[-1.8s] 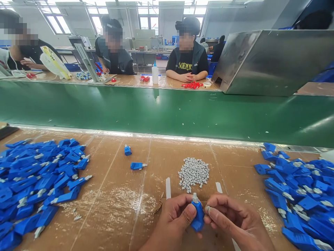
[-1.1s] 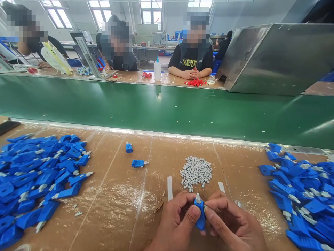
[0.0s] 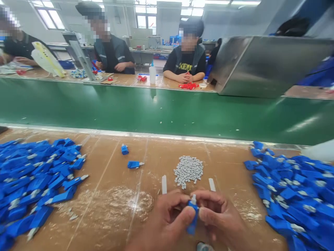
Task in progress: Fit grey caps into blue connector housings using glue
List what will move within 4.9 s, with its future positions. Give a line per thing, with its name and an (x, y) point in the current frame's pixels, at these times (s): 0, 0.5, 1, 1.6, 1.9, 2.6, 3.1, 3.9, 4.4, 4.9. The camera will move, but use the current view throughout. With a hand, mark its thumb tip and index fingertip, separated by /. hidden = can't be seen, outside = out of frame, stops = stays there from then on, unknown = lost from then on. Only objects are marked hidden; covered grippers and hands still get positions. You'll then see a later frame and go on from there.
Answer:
blue connector housing: (192, 216) (123, 173) stops
blue connector housing: (250, 165) (248, 165) (221, 187) (194, 205) (190, 209) (193, 210) (194, 206) (192, 207) (178, 185) (179, 188)
thin wooden glue stick: hidden hidden hidden hidden hidden (214, 230) (204, 195) (210, 202) hidden hidden
left hand: (189, 206)/(192, 216) (167, 184)/(170, 173) (210, 210)/(201, 184) (191, 194)/(189, 195) (190, 193)/(186, 193) (194, 195)/(195, 201) (195, 196)/(199, 207) (192, 194)/(196, 202) (178, 176)/(182, 180) (180, 179)/(183, 186)
right hand: (201, 213)/(188, 200) (242, 155)/(244, 155) (221, 184)/(221, 173) (213, 250)/(205, 230) (209, 247)/outside (222, 222)/(218, 233) (210, 195)/(204, 200) (219, 215)/(214, 218) (210, 195)/(205, 198) (199, 178)/(196, 184)

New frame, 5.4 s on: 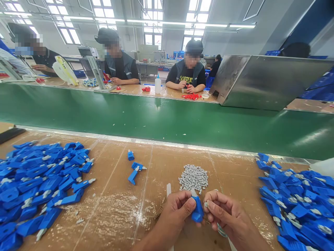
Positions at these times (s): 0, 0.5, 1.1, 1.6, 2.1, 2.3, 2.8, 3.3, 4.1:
blue connector housing: (197, 208) (198, 211) (198, 219) (143, 166) (140, 172) stops
blue connector housing: (264, 157) (264, 157) (264, 157) (268, 158) (253, 158) (221, 189) (187, 197) (186, 198) (199, 214)
thin wooden glue stick: hidden hidden hidden hidden hidden hidden outside (216, 244) (211, 206)
left hand: (197, 199)/(202, 209) (200, 201)/(201, 212) (203, 212)/(200, 218) (156, 170)/(155, 164) (186, 201)/(196, 198) (202, 214)/(202, 188) (195, 194)/(194, 185) (194, 192)/(190, 183) (200, 204)/(204, 215)
right hand: (209, 199)/(207, 210) (203, 200)/(200, 212) (205, 207)/(204, 215) (252, 162)/(254, 161) (245, 156)/(248, 154) (216, 180)/(217, 176) (222, 245)/outside outside (219, 203)/(212, 205)

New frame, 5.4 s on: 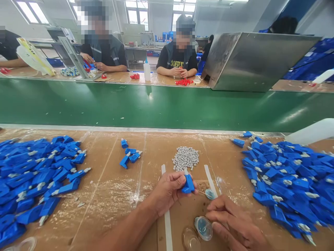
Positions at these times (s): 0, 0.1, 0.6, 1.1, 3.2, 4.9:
blue connector housing: (188, 184) (187, 184) (177, 172) (176, 173) (189, 191) (133, 141)
blue connector housing: (238, 142) (238, 142) (238, 142) (238, 142) (238, 142) (185, 179)
left hand: (190, 178)/(194, 184) (188, 176)/(193, 181) (176, 164)/(181, 165) (175, 166)/(180, 167) (189, 182)/(190, 196) (186, 174)/(186, 179)
right hand: (216, 225)/(209, 227) (217, 210)/(208, 207) (197, 168)/(190, 173) (196, 167)/(198, 172) unknown

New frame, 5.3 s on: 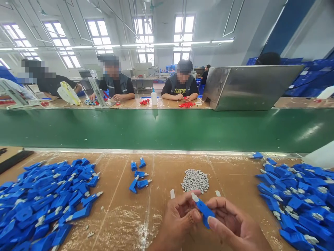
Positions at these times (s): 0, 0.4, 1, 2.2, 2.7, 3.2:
blue connector housing: (205, 211) (198, 207) (197, 205) (203, 214) (201, 213) (200, 211)
left hand: (200, 214)/(202, 203) (199, 204)/(203, 204) (199, 202)/(199, 204) (200, 205)/(207, 219) (199, 205)/(205, 216) (199, 204)/(205, 210)
right hand: (208, 214)/(203, 210) outside outside (215, 203)/(211, 208) unknown

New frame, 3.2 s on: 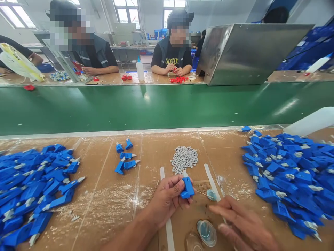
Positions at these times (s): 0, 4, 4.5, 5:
blue connector housing: (187, 187) (182, 188) (183, 188) (179, 193)
left hand: (186, 181)/(191, 185) (182, 183)/(184, 194) (182, 185)/(184, 193) (180, 188)/(181, 198)

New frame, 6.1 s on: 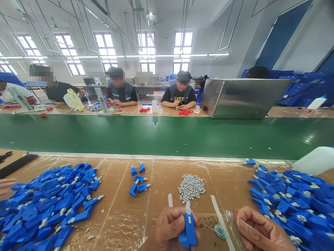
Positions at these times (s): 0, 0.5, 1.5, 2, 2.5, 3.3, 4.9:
blue connector housing: (188, 229) (117, 179) stops
blue connector housing: (250, 162) (242, 161) (189, 207) (188, 210) (191, 211) (195, 216) (174, 192)
left hand: (181, 219)/(194, 231) (146, 189)/(147, 176) (191, 200)/(197, 204) (185, 201)/(191, 205) (192, 202)/(198, 206) (195, 204)/(199, 217) (173, 187)/(176, 188)

